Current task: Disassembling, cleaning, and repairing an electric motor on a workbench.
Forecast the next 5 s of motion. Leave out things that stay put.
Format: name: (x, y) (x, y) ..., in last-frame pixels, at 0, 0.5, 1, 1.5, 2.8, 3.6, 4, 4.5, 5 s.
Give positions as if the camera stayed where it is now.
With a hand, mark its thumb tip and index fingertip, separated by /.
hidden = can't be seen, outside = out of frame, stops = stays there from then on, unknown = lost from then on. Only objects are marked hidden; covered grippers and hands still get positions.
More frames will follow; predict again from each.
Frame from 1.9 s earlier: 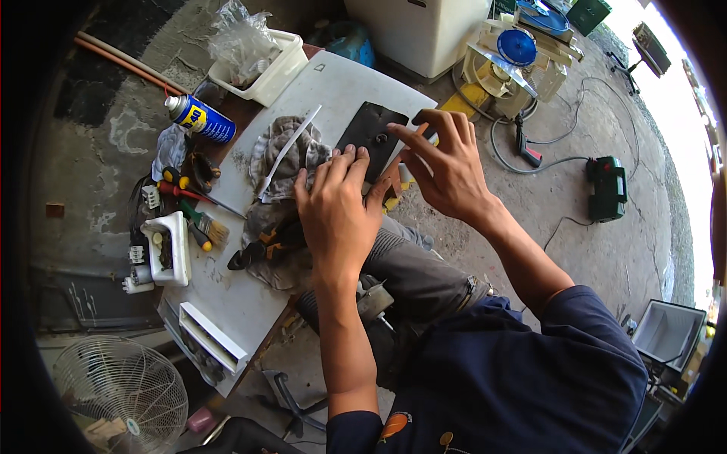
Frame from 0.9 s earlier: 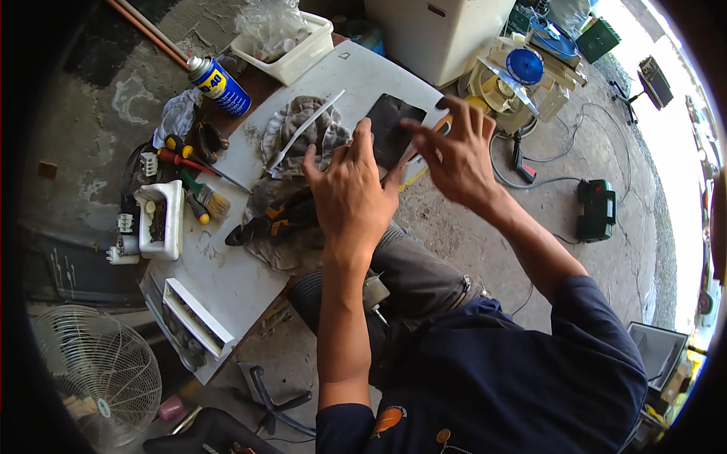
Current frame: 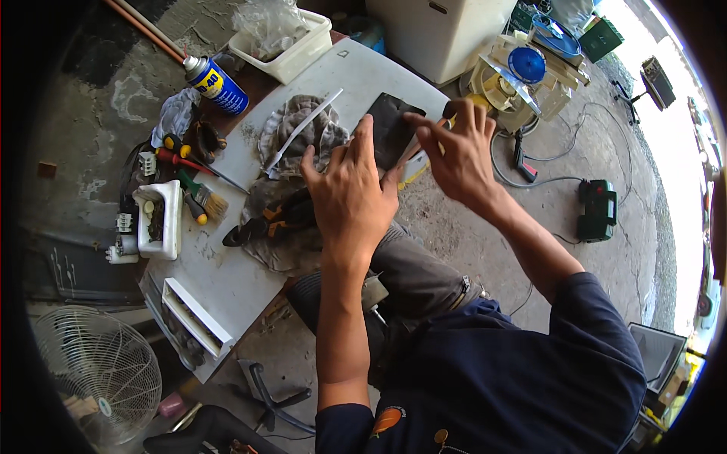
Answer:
small metal ring: (406, 116) hidden hidden hidden (399, 137) (400, 140) (405, 124) hidden hidden
right hand: (418, 139)/(409, 121) (406, 160)/(400, 134) (402, 174)/(396, 145) (419, 142)/(409, 132) (411, 148)/(406, 138) (406, 167)/(402, 144) (416, 150)/(409, 134) (416, 152)/(407, 138) (406, 161)/(401, 140)

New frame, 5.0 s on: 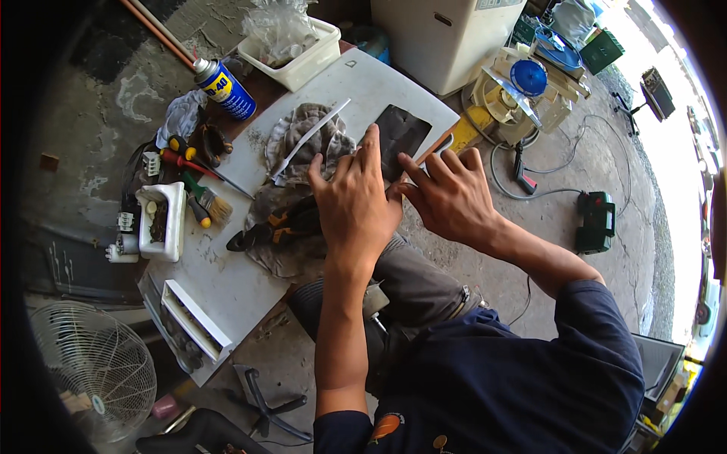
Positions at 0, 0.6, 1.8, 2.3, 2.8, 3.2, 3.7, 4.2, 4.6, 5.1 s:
small metal ring: hidden hidden hidden hidden hidden hidden hidden (407, 128) (423, 125) (424, 170)
white plastic strip: (308, 136) (308, 136) (308, 136) (308, 136) (308, 136) (308, 136) (308, 136) (308, 136) (308, 136) (282, 102)
left hand: (395, 175)/(371, 124) (395, 178)/(373, 125) (399, 171)/(370, 118) (397, 173)/(371, 121) (396, 177)/(369, 122) (397, 175)/(366, 124) (397, 175)/(367, 122) (399, 173)/(367, 120) (375, 136)/(346, 100) (268, 136)/(263, 139)
right hand: (407, 167)/(402, 146) (402, 178)/(401, 155) (411, 162)/(407, 132) (410, 177)/(405, 145) (416, 182)/(402, 151) (424, 158)/(410, 144) (424, 149)/(417, 131) (416, 133)/(412, 119) (430, 133)/(427, 128) (439, 168)/(438, 169)

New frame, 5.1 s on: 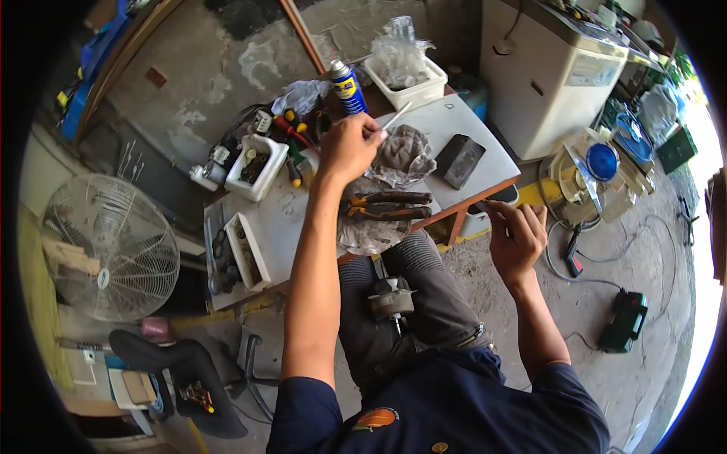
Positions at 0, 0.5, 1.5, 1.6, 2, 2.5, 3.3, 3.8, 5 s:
small metal ring: (482, 204) (467, 214) (441, 194) (427, 195) (384, 224) hidden hidden hidden (365, 237)
white plastic strip: (393, 119) (259, 161) stops
stained grey-white rag: (400, 157) (400, 157) (320, 175) (294, 193) (291, 256) (282, 288) (302, 274) (305, 268) (320, 263)
left hand: (375, 140)/(369, 141) (243, 174)/(241, 173) (290, 170)/(314, 137) (274, 187)/(299, 151) (277, 244)/(290, 228) (275, 302)/(284, 277) (292, 285)/(297, 266) (290, 271)/(300, 251) (292, 280)/(305, 248)
right hand: (494, 208)/(492, 206) (481, 217)/(478, 215) (446, 205)/(450, 198) (430, 206)/(434, 200) (382, 232)/(385, 224) (302, 296)/(299, 289) (322, 303)/(311, 299) (333, 292)/(327, 287) (369, 242)/(368, 237)

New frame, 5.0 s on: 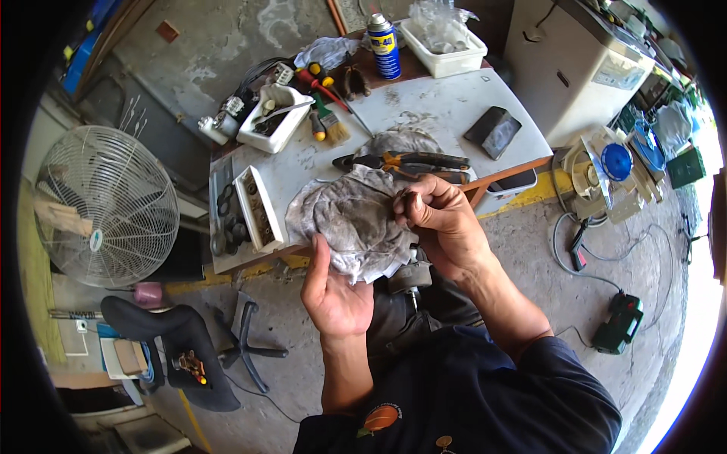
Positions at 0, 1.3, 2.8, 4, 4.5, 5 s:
small metal ring: (406, 195) hidden (439, 200) (495, 191) (459, 209) hidden
stained grey-white rag: (351, 221) (370, 215) (379, 204) (446, 52) stops
left hand: (314, 241)/(333, 204) (368, 218)/(359, 198) (344, 222)/(361, 194) (434, 175)/(438, 155) (388, 290)/(371, 277) (409, 302)/(418, 301)
right hand: (410, 201)/(409, 195) (416, 231)/(414, 226) (446, 196)/(440, 195) (503, 194)/(502, 195) (460, 210)/(456, 208) (436, 226)/(434, 226)

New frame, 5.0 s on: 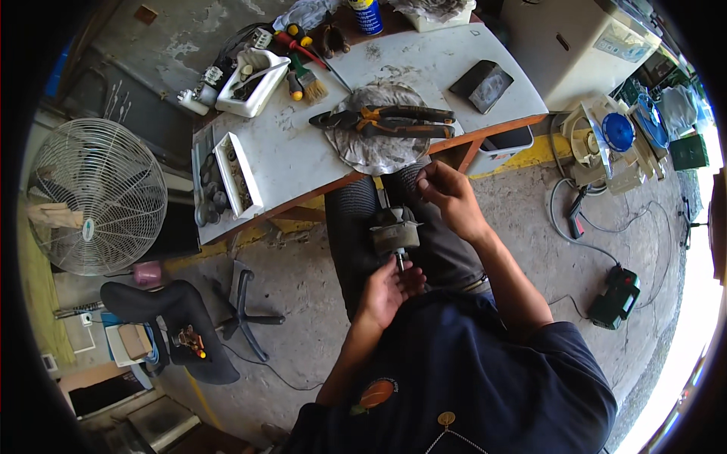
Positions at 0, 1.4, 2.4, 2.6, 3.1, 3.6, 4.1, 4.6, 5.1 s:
small metal ring: hidden hidden (384, 167) (386, 157) (373, 153) (370, 161) (369, 168) stops
electric motor with shaft: (395, 233) (368, 275) (381, 228) (381, 225) (382, 220) (389, 219) stops
left hand: (397, 264)/(407, 263) (378, 321)/(386, 317) (393, 276)/(404, 266) (394, 279)/(404, 266) (392, 266)/(406, 256) (397, 263)/(410, 256) (397, 258)/(408, 260) (398, 256)/(410, 256) (400, 255)/(414, 252)
right hand: (421, 184)/(419, 184) (407, 202)/(400, 208) (399, 173)/(393, 170) (410, 168)/(401, 163) (396, 157)/(386, 151) (386, 162)/(376, 159) (383, 168)/(378, 167) stops

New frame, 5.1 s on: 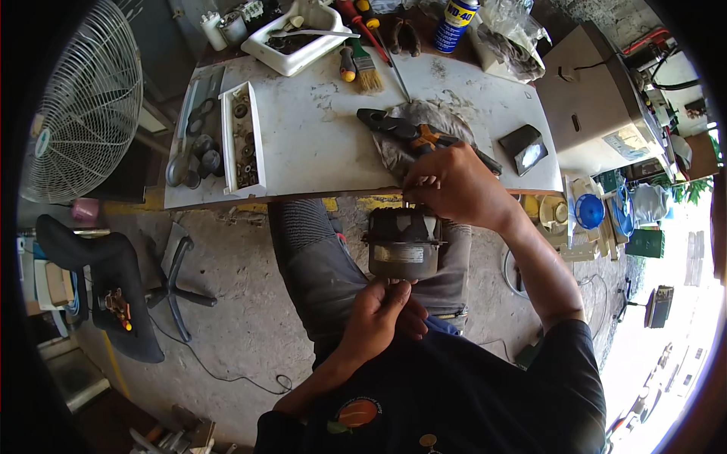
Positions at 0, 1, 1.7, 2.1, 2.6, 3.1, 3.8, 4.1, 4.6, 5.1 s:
black and orange pliers: (428, 137) (428, 137) (428, 137) (428, 137) (428, 137) (415, 140) (448, 187) (441, 199) (435, 194) (434, 193)
left hand: (407, 286)/(415, 284) (401, 286)/(409, 284) (397, 285)/(405, 284) (394, 286)/(403, 284) (395, 287)/(404, 284) (394, 284)/(410, 290) stops
right hand: (419, 194)/(410, 189) (420, 196)/(405, 192) (422, 197)/(409, 193) (418, 195)/(407, 193) (419, 195)/(409, 193) (430, 158)/(426, 128) (472, 211)/(450, 171) (468, 213)/(431, 189) (466, 209)/(424, 186) (461, 208)/(425, 182)

